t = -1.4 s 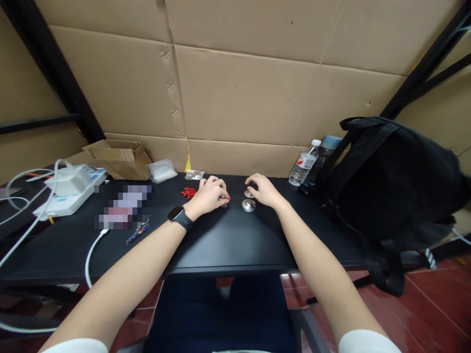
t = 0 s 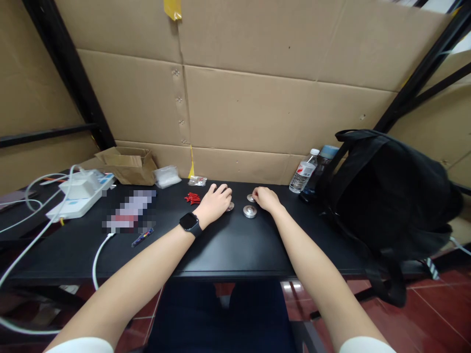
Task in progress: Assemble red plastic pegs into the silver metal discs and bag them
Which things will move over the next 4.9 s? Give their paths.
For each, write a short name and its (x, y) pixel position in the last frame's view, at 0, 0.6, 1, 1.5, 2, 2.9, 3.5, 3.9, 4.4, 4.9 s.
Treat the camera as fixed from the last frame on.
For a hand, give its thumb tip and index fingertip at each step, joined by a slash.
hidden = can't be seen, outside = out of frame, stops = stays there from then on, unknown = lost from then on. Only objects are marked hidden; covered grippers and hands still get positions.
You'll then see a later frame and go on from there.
silver metal disc: (230, 206) (231, 195) (232, 187) (234, 192) (238, 191) hidden hidden hidden hidden hidden
silver metal disc: (251, 198) (236, 194) (235, 188) (236, 192) (240, 191) hidden hidden hidden hidden hidden
red plastic peg: hidden hidden hidden (231, 191) (233, 191) (242, 185) stops
left hand: (227, 201)/(229, 202) (226, 192)/(230, 193) (228, 188)/(229, 188) (231, 190)/(230, 191) (217, 187)/(216, 190) (170, 184)/(171, 181) (172, 190)/(173, 186) (170, 190)/(174, 188) (171, 189)/(172, 186) (174, 174)/(174, 174)
right hand: (255, 196)/(254, 198) (242, 193)/(241, 195) (239, 189)/(239, 191) (237, 191)/(235, 181) (241, 193)/(238, 183) (246, 186)/(247, 178) (245, 187)/(246, 179) stops

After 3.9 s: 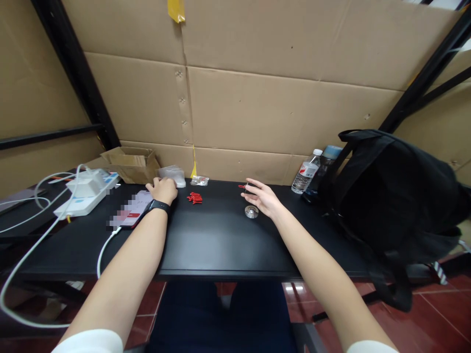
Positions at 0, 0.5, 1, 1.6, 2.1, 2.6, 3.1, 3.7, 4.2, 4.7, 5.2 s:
silver metal disc: hidden hidden hidden (249, 184) (249, 185) (249, 185) (249, 185) (248, 187) (247, 189) (246, 198) (239, 200)
silver metal disc: hidden hidden hidden (250, 184) (251, 185) (250, 185) (250, 185) (249, 187) (249, 189) (248, 198) (239, 200)
red plastic peg: hidden hidden hidden hidden hidden hidden hidden hidden (253, 191) (251, 198) (243, 199)
small clear zip bag: hidden hidden (175, 168) (229, 198) (228, 198) (230, 198) (231, 198) (232, 199) (233, 197) stops
left hand: (173, 189)/(177, 188) (174, 188)/(174, 185) (177, 174)/(176, 173) (230, 205)/(227, 199) (228, 209)/(226, 201) unknown
right hand: (246, 187)/(247, 179) (245, 188)/(245, 180) (246, 188)/(246, 180) (249, 187)/(249, 178) (249, 187)/(249, 178) (249, 188)/(248, 179) (249, 188)/(248, 179) (248, 189)/(247, 180) (248, 197)/(244, 184) (244, 203)/(243, 198) (243, 201)/(241, 198)

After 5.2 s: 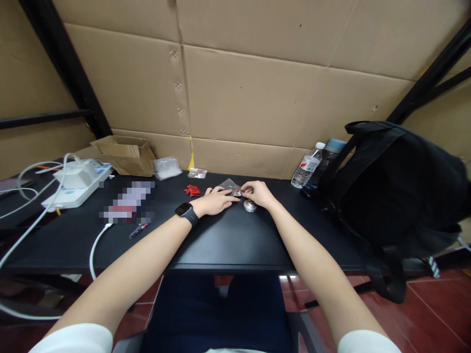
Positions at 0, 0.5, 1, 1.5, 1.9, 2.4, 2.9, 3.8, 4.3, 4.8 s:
silver metal disc: (238, 193) (236, 194) (228, 194) (223, 190) (227, 195) (228, 188) (228, 190) (227, 193) stops
silver metal disc: (238, 193) (237, 194) (229, 194) (224, 190) (227, 195) (229, 188) (229, 190) (228, 193) stops
small clear zip bag: (230, 187) (231, 190) (228, 197) (223, 193) (227, 198) (229, 185) (229, 189) (228, 193) stops
left hand: (231, 203)/(240, 200) (220, 201)/(237, 205) (206, 200)/(226, 207) (202, 194)/(220, 202) (218, 198)/(220, 193) (222, 189)/(218, 189) (220, 191)/(213, 188) (225, 199)/(227, 191) (221, 193)/(218, 196) (220, 195)/(223, 191)
right hand: (243, 195)/(240, 192) (239, 194)/(239, 187) (229, 198)/(228, 188) (225, 195)/(225, 185) (236, 198)/(233, 193) (237, 189)/(237, 190) (238, 190)/(240, 183) (234, 198)/(229, 191) (234, 191)/(231, 188) (235, 192)/(233, 187)

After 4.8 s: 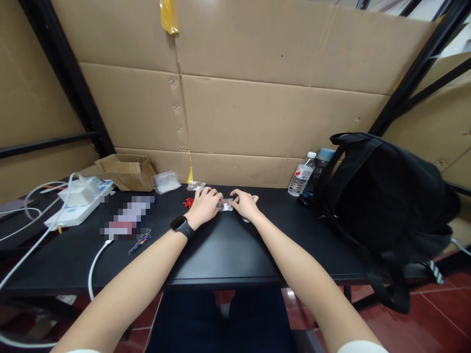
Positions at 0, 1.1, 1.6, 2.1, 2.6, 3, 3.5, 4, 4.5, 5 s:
small clear zip bag: (226, 205) (212, 187) stops
silver metal disc: hidden (248, 213) (248, 213) (246, 214) (247, 214) (247, 214) (244, 210) (240, 204) (230, 191) (228, 191)
red plastic peg: hidden hidden hidden (197, 209) (218, 206) (220, 214) (222, 213) (221, 200) (225, 190) (225, 190)
left hand: (218, 207)/(220, 202) (213, 194)/(214, 191) (193, 203)/(194, 202) (194, 209)/(197, 207) (218, 205)/(218, 206) (219, 215)/(222, 209) (220, 214)/(223, 211) (220, 199)/(221, 202) (225, 191)/(225, 193) (225, 192)/(225, 194)
right hand: (233, 203)/(230, 198) (242, 199)/(240, 197) (248, 218)/(242, 206) (248, 222)/(244, 213) (250, 223)/(245, 213) (252, 221)/(245, 213) (249, 216)/(242, 208) (244, 214)/(238, 204) (229, 200)/(230, 186) (226, 201)/(229, 190)

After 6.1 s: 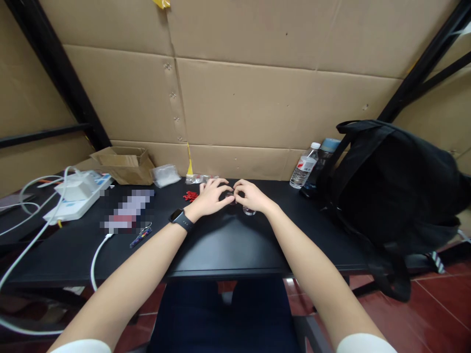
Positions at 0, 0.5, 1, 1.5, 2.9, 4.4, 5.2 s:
silver metal disc: (234, 195) (240, 196) (246, 198) (245, 198) hidden hidden hidden
silver metal disc: hidden (249, 207) (249, 207) (248, 209) (230, 186) (226, 199) (229, 211)
red plastic peg: hidden hidden (197, 203) hidden (227, 186) (230, 200) (228, 206)
left hand: (232, 198)/(232, 193) (204, 185)/(205, 185) (196, 202)/(196, 201) (211, 204)/(211, 206) (227, 186)/(226, 187) (222, 183)/(223, 183) (229, 208)/(227, 207)
right hand: (235, 196)/(236, 199) (245, 193)/(246, 195) (251, 197)/(251, 198) (252, 216)/(249, 207) (231, 196)/(230, 181) (231, 197)/(233, 200) (236, 197)/(234, 196)

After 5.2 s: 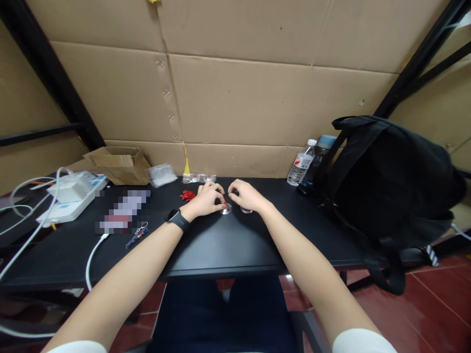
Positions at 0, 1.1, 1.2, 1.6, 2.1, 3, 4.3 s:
silver metal disc: hidden (235, 195) (229, 192) (228, 182) (226, 184) (231, 182) (233, 181)
red plastic peg: hidden (237, 193) (232, 191) (230, 181) (232, 181) (235, 181) (237, 181)
silver metal disc: (225, 209) (220, 189) (220, 187) (223, 182) (224, 184) (230, 182) (231, 181)
red plastic peg: (224, 204) (217, 188) (217, 186) (220, 182) (221, 184) (226, 184) (227, 183)
left hand: (226, 206)/(224, 205) (216, 187)/(217, 189) (216, 185)/(217, 188) (218, 182)/(219, 185) (221, 183)/(221, 184) (167, 179)/(162, 173) (162, 184)/(162, 178)
right hand: (232, 195)/(230, 194) (238, 191)/(238, 194) (234, 190)/(234, 192) (232, 179)/(232, 183) (226, 181)/(228, 184) (227, 185)/(230, 177) (229, 185)/(230, 176)

